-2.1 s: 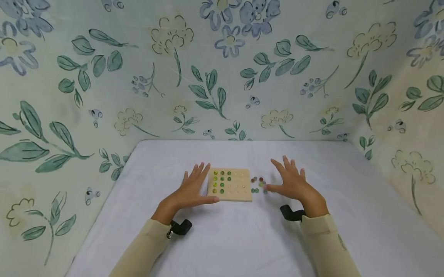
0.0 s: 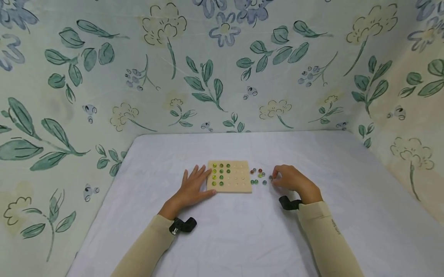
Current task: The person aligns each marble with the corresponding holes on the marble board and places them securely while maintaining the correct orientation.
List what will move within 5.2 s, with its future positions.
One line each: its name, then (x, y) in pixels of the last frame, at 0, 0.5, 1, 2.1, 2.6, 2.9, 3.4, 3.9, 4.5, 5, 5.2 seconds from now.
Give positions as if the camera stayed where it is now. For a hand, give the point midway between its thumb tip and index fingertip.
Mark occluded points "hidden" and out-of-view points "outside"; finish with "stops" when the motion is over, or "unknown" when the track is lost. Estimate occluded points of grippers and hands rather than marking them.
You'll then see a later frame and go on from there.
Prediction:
brownish glass marble: (275, 177) (275, 176) (275, 176) (260, 173) (251, 169) (245, 166) (237, 164) (234, 163) stops
right hand: (278, 183) (278, 183) (278, 183) (265, 177) (254, 172) (248, 168) (240, 165) stops

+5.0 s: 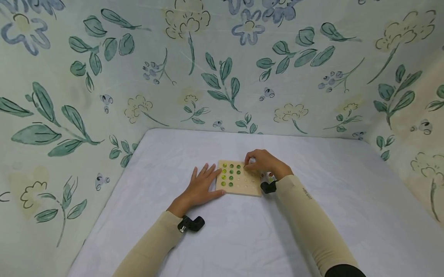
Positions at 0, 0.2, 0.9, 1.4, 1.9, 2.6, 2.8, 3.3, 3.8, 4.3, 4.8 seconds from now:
right hand: (249, 168) (249, 168) (248, 168) (249, 169) (258, 168) (274, 174) (277, 176) (279, 178) stops

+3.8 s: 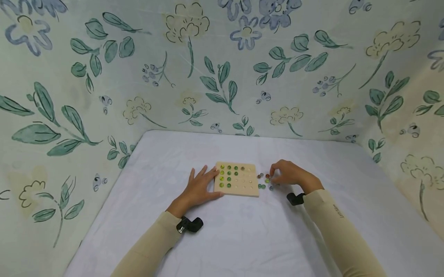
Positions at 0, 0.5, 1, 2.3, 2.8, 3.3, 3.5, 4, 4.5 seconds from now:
gray-green glass marble: (271, 180) (270, 179) (271, 179) (271, 175) (270, 173) (259, 169) (257, 167) (251, 166) (249, 167)
right hand: (277, 180) (275, 180) (275, 180) (275, 178) (273, 176) (263, 171) (260, 169) (254, 168) (253, 169)

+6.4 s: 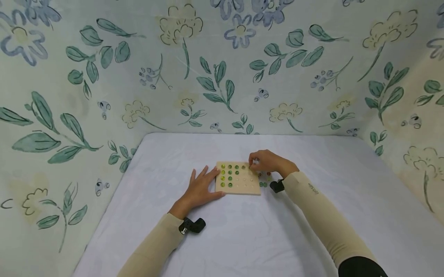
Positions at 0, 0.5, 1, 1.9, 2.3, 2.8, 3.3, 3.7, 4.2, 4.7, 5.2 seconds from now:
gray-green glass marble: (262, 172) (262, 172) (262, 172) (262, 172) (262, 172) (263, 172) (263, 172) (264, 171) (264, 169) (256, 168) (248, 169)
right hand: (254, 168) (260, 168) (266, 173) (267, 174) (266, 175) (267, 175) (267, 175) (267, 176) (268, 173) (259, 171) (251, 172)

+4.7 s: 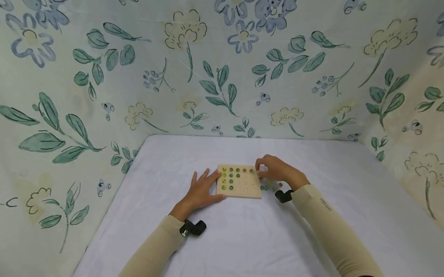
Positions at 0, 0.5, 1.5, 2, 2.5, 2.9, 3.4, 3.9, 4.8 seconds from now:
gray-green glass marble: (257, 171) (249, 172) (244, 175) stops
right hand: (261, 174) (252, 175) (249, 177) (248, 177) (248, 175) (252, 174) (265, 172) (270, 174) (272, 177)

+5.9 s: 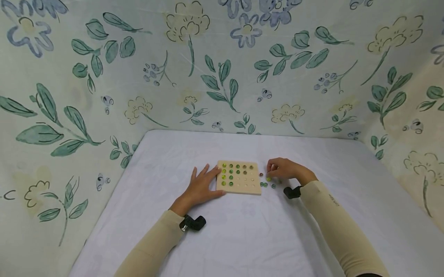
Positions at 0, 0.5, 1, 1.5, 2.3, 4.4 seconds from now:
red glass marble: (268, 173) (266, 172) (259, 170) (254, 170) (251, 172) (252, 173)
right hand: (272, 175) (269, 174) (262, 172) (256, 173) (254, 175) (263, 174)

